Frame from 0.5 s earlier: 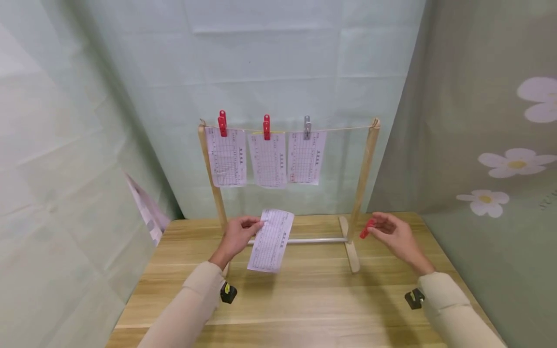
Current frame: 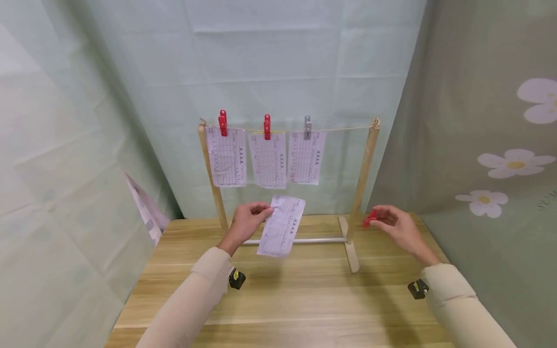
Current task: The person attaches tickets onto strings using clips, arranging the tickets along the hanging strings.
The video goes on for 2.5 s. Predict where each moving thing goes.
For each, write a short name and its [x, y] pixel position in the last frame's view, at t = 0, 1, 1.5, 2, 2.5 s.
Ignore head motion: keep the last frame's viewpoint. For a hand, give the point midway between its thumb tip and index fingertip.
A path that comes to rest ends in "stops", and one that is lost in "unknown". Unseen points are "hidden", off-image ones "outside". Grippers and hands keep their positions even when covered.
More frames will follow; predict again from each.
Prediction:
white printed paper ticket: [281, 226] [304, 202] [314, 187] [325, 174] [339, 164]
red plastic clip: [370, 218] [380, 181] [377, 158] [369, 134] [362, 116]
left hand: [263, 210] [284, 187] [293, 173] [303, 160] [318, 151]
right hand: [364, 217] [372, 178] [371, 156] [363, 131] [355, 112]

